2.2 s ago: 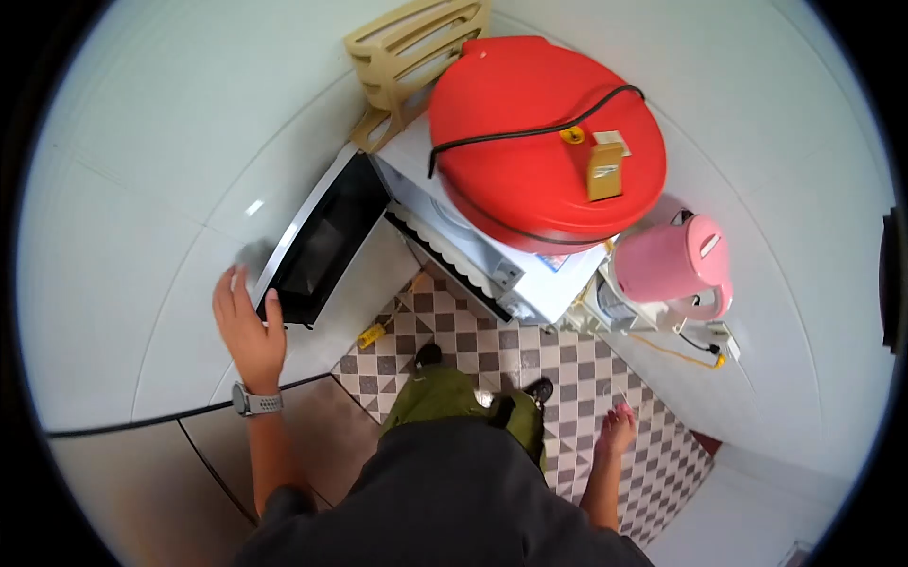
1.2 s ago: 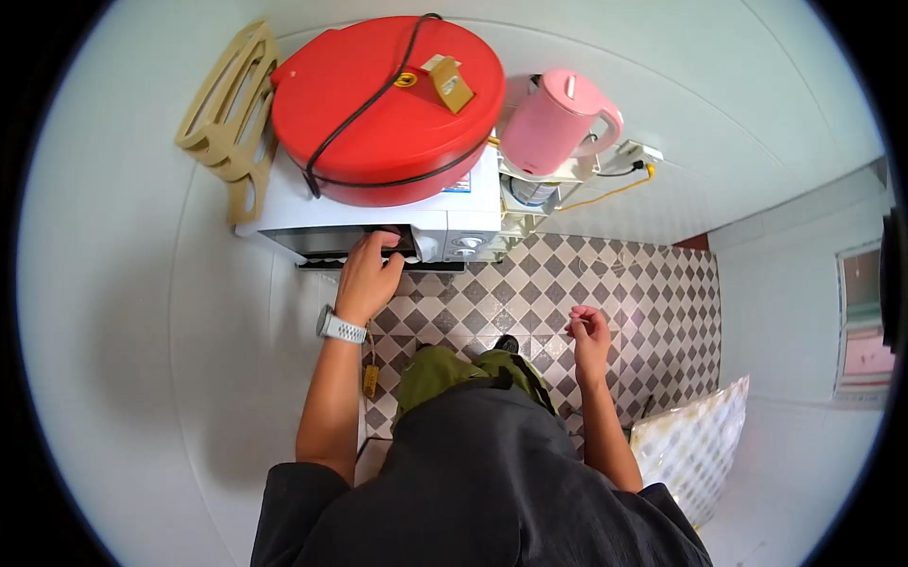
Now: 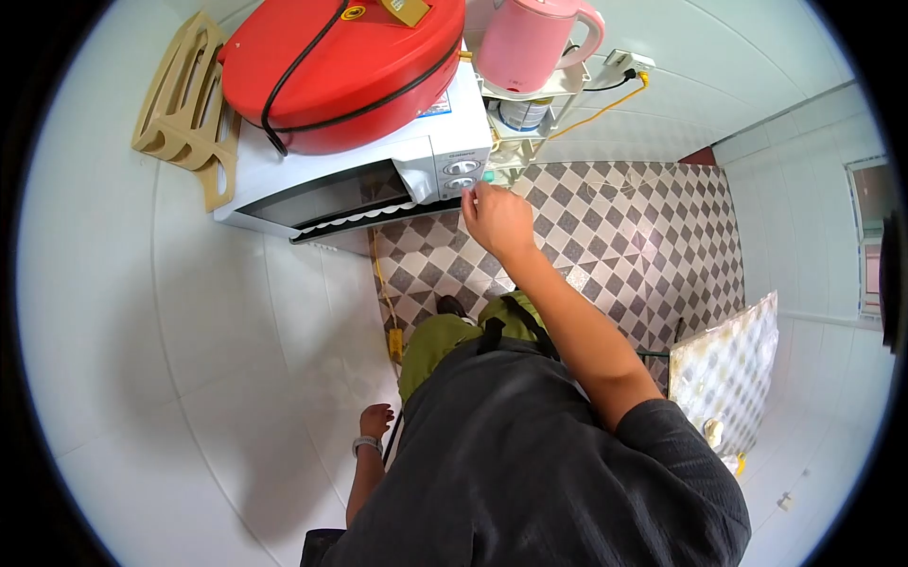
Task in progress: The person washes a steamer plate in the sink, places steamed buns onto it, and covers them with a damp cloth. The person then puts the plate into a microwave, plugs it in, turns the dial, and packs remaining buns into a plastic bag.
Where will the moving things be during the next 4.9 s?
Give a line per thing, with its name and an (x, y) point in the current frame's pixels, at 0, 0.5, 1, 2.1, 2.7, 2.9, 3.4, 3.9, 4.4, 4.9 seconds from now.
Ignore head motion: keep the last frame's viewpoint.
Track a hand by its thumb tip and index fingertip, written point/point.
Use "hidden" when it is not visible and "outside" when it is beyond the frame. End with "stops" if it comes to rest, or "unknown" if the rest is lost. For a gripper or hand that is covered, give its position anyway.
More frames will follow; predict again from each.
clear plastic bag: hidden hidden hidden hidden (770, 339) (770, 339) (770, 339) (770, 339) (774, 342) (786, 360)
left hand: (384, 408)/(390, 406) (382, 412)/(387, 408) (375, 406)/(380, 403) (393, 407)/(394, 402) (443, 311)/(445, 314) (501, 255)/(499, 258) (592, 171)/(592, 174) (687, 150)/(683, 153) (788, 275)/(785, 274) (782, 352)/(779, 359)
right hand: (465, 191)/(481, 204) (458, 188)/(470, 202) (463, 184)/(455, 200) (477, 199)/(477, 212) (657, 287)/(652, 286) (685, 296)/(681, 292) (726, 289)/(724, 285) (746, 316)/(746, 314) (766, 344)/(757, 353) (773, 368)/(775, 377)

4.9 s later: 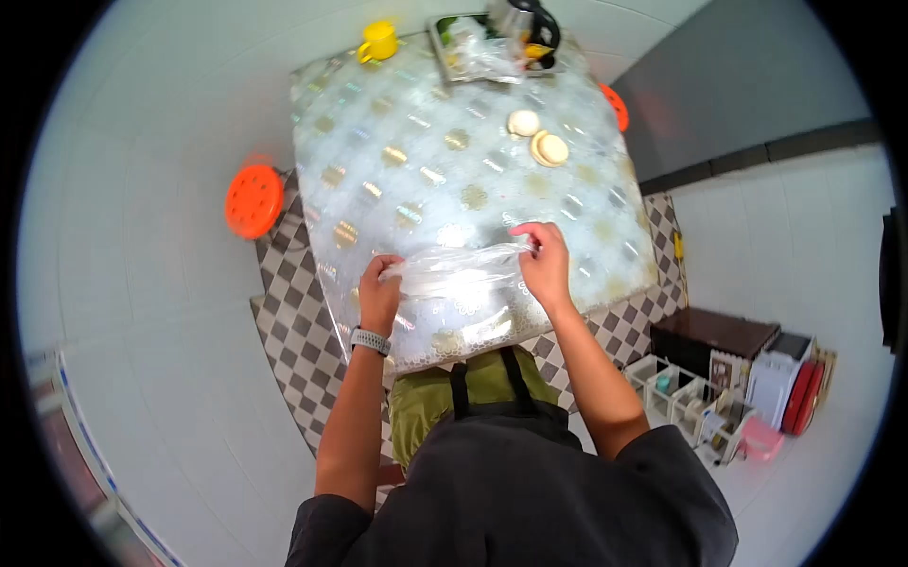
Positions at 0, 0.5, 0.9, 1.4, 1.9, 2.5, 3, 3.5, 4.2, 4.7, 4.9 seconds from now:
clear plastic bag: (457, 272) (465, 270) (457, 226) (472, 205) (460, 183) (453, 180) (452, 182) (446, 189) (487, 199) (453, 235) (472, 263)
stacked pale steamed buns: (549, 149) (549, 149) (547, 145) (532, 190) (450, 197) (452, 185) (452, 185) (449, 188) hidden hidden hidden
round white steamed bun: (524, 123) (524, 123) (524, 123) (524, 123) (524, 123) (516, 121) (422, 206) (431, 218) hidden hidden hidden
left hand: (407, 280)/(404, 262) (403, 257)/(401, 247) (414, 246)/(403, 237) (432, 223)/(421, 201) (435, 232)/(432, 230) (408, 226)/(401, 202) (403, 211)/(395, 192) (399, 231)/(400, 208) (431, 232)/(415, 201) (432, 282)/(405, 210) (440, 307)/(427, 238)
right hand: (523, 258)/(510, 238) (519, 279)/(525, 251) (544, 163)/(566, 131) (529, 200)/(523, 176) (442, 204)/(467, 181) (514, 132)/(517, 109) (425, 220)/(431, 190) (451, 177)/(455, 161) (444, 239)/(438, 200) (436, 271)/(432, 255) (421, 292)/(418, 275)

